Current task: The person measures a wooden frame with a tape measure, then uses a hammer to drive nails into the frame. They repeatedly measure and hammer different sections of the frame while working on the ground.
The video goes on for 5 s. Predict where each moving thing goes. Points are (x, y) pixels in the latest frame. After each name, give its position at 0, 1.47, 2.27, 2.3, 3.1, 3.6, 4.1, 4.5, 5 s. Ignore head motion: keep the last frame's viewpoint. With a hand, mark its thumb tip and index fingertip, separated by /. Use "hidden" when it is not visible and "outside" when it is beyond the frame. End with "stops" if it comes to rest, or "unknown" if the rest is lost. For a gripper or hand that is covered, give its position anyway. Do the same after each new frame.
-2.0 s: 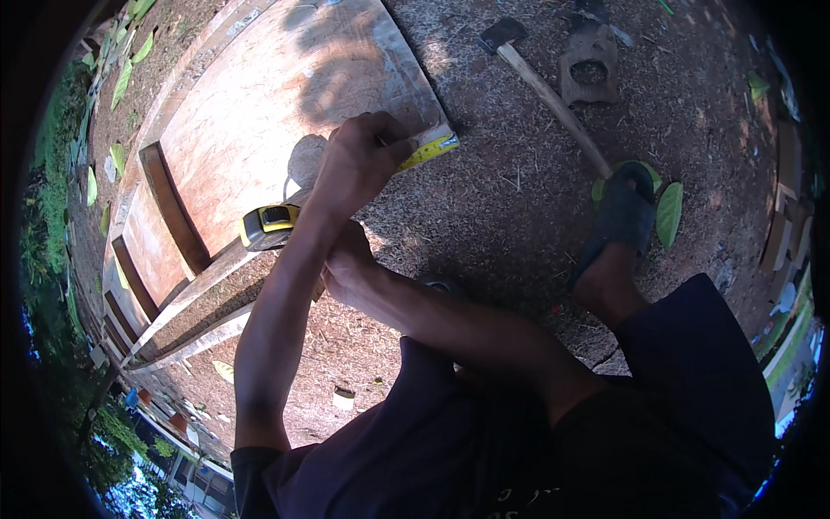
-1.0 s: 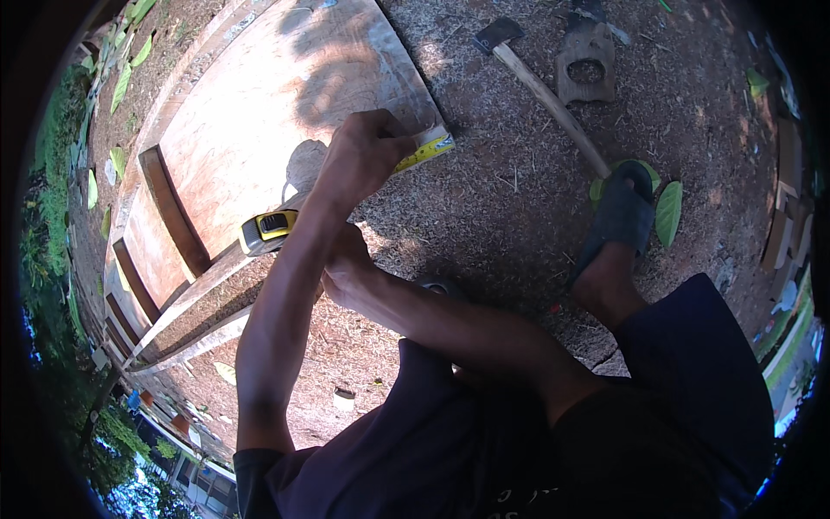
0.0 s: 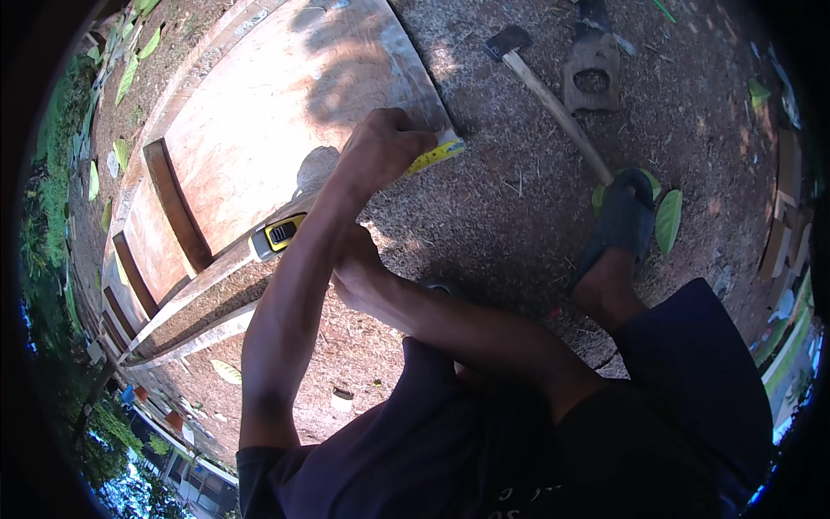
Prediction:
yellow and black tape measure: (278, 236) hidden (649, 155) stops
hand saw with wooden handle: (591, 49) (591, 49) (672, 93) (672, 97) (481, 211) (476, 237) (467, 214) (471, 218) (465, 200)
left hand: (430, 138)/(413, 137) (424, 158)/(403, 151) (430, 132)/(408, 136) (423, 133)/(402, 135) (418, 128)/(407, 130) (424, 133)/(413, 136) (424, 126)/(414, 133) stops
right hand: (310, 229)/(308, 226) (625, 104)/(649, 106) (715, 193)/(721, 186) (710, 190)/(715, 186) (519, 320)/(527, 284) (511, 325)/(514, 292) (505, 318)/(510, 286) (507, 320)/(510, 289) (498, 315)/(504, 282)

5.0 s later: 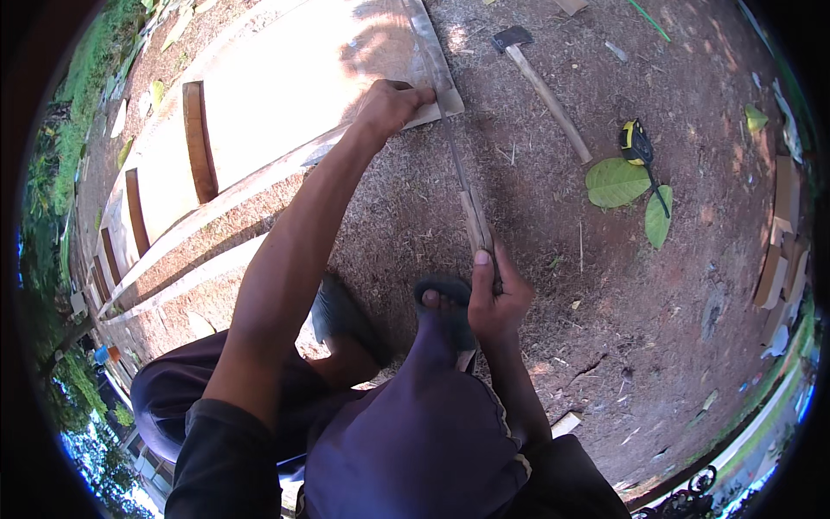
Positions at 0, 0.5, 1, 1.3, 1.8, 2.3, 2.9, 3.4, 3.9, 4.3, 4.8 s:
hand saw with wooden handle: (460, 176) (463, 199) (458, 158) (460, 156) (464, 186) (452, 141) (467, 216) (462, 203) (632, 167) (617, 77) (617, 77)
short wooden plank: (571, 5) (571, 5) (571, 5) (571, 5) (571, 5) (571, 5) (571, 5) (571, 5) (571, 5) (571, 5) outside
left hand: (433, 95)/(422, 109) (431, 93)/(422, 107) (436, 94)/(425, 108) (435, 97)/(423, 105) (435, 99)/(423, 108) (420, 127)/(415, 108) (415, 125)/(410, 108) (414, 126)/(407, 114) (411, 129)/(405, 107) (408, 133)/(403, 114) (404, 140)/(403, 116)
right hand: (480, 266)/(488, 239) (485, 279)/(491, 253) (481, 246)/(487, 220) (483, 239)/(488, 213) (478, 266)/(488, 237) (463, 213)/(473, 187) (487, 290)/(495, 262) (481, 288)/(490, 260) (597, 240)/(621, 227) (567, 70)/(590, 55) (529, 18)/(556, 8)

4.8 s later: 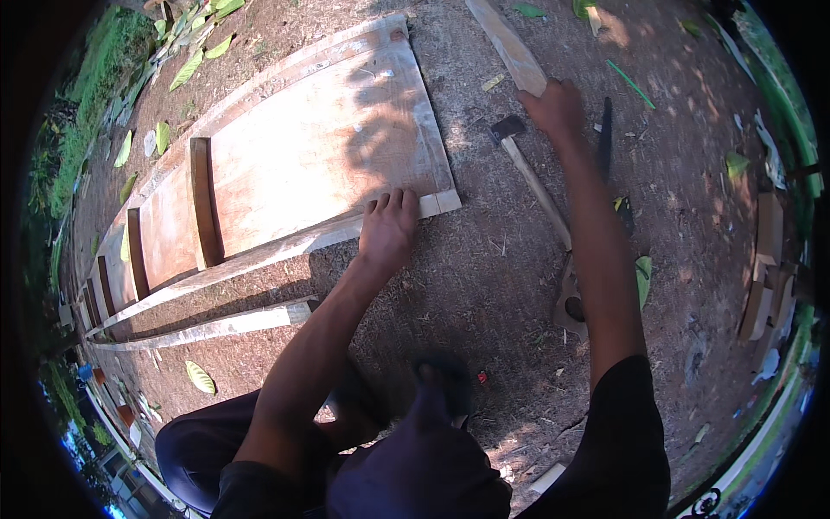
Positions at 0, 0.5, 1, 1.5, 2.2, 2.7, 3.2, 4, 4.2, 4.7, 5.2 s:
hand saw with wooden handle: (604, 169) (604, 169) (604, 169) (590, 234) (630, 275) (469, 299) (465, 302) (470, 337) (464, 283) (468, 289) (475, 313)
short wooden plank: (508, 45) (493, 248) (416, 269) (405, 287) stops
wooden frame with plywood panel: (272, 169) (272, 170) (272, 177) (264, 189) (258, 195) (259, 186) (264, 188) (268, 189) (274, 186) stops
left hand: (407, 222)/(406, 199) (406, 208)/(395, 194) (413, 219)/(404, 195) (416, 218)/(412, 195) (417, 219)/(406, 198) stops
right hand: (526, 99)/(552, 86) (475, 315)/(514, 300) (406, 324)/(448, 297) (540, 331)/(566, 303) (598, 367)/(592, 360) (491, 382)/(487, 386) (483, 381)/(480, 386) (489, 416)/(482, 409) (479, 358)/(474, 364) (485, 364)/(480, 370) (488, 387)/(484, 389)

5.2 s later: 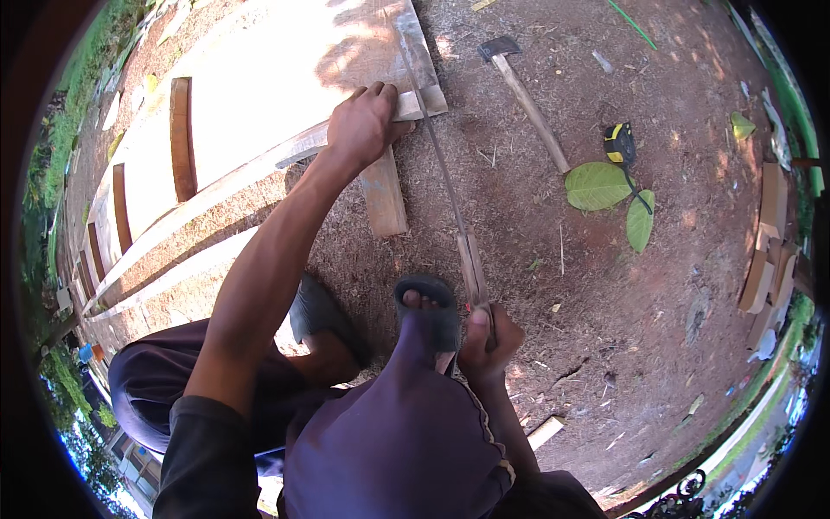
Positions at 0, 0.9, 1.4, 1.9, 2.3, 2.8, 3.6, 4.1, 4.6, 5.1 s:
hand saw with wooden handle: (456, 211) (465, 253) (464, 257) (460, 257) (448, 185) (445, 169) (451, 201) (452, 216) (458, 237) (455, 241)
right hand: (474, 311)/(470, 317) (488, 365)/(480, 363) (488, 367)/(480, 361) (483, 365)/(477, 355) (462, 278)/(461, 287) (464, 260)/(462, 275) (465, 294)/(462, 299) (465, 310)/(464, 309) (476, 336)/(471, 339) (472, 341)/(469, 332)

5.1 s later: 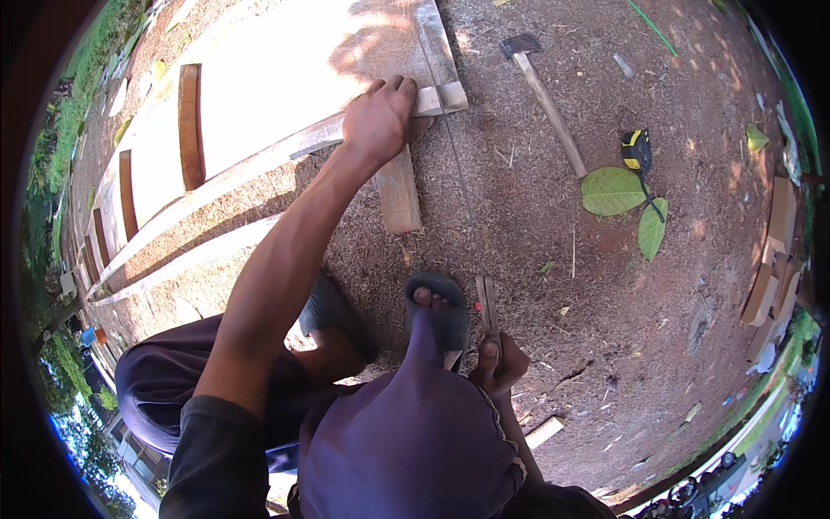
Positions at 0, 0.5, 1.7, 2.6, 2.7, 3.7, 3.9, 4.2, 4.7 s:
hand saw with wooden handle: (475, 243) (480, 250) (461, 116) (476, 220) (472, 184) (481, 230) (460, 118) (482, 248) (485, 251)
wooden frame with plywood panel: (262, 91) (268, 88) (282, 74) (268, 90) stops
left hand: (423, 126)/(404, 108) (427, 127)/(409, 105) (434, 115)/(420, 90) (424, 127)/(410, 107) (428, 121)/(414, 101) (428, 121)/(409, 102) (435, 117)/(418, 92) (430, 122)/(413, 97) (427, 127)/(410, 103)
right hand: (485, 344)/(482, 334) (488, 352)/(485, 350) (471, 215)/(471, 232) (485, 309)/(482, 314) (480, 275)/(479, 284) (495, 319)/(488, 324) (472, 205)/(472, 219) (493, 341)/(488, 336) (496, 345)/(491, 343)

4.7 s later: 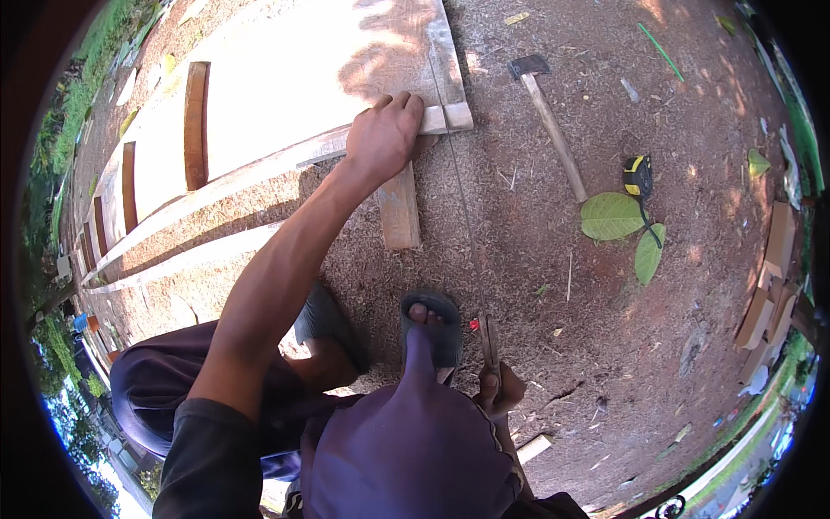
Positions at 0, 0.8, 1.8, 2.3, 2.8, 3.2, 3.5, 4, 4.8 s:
hand saw with wooden handle: (476, 269) (455, 136) (457, 155) (452, 135) (453, 146) (461, 245) (467, 232) (472, 244) (465, 186)
wooden frame with plywood panel: (268, 96) (272, 91) (275, 92) (288, 80) (292, 77) (276, 89) (268, 97) (262, 105) (267, 98)
right hand: (485, 361)/(481, 359) (466, 227)/(464, 233) (468, 252)/(467, 265) (464, 231)/(464, 241) (460, 245)/(462, 252) (471, 331)/(471, 325) (485, 319)/(478, 322) (485, 332)/(479, 338) (477, 277)/(475, 290)

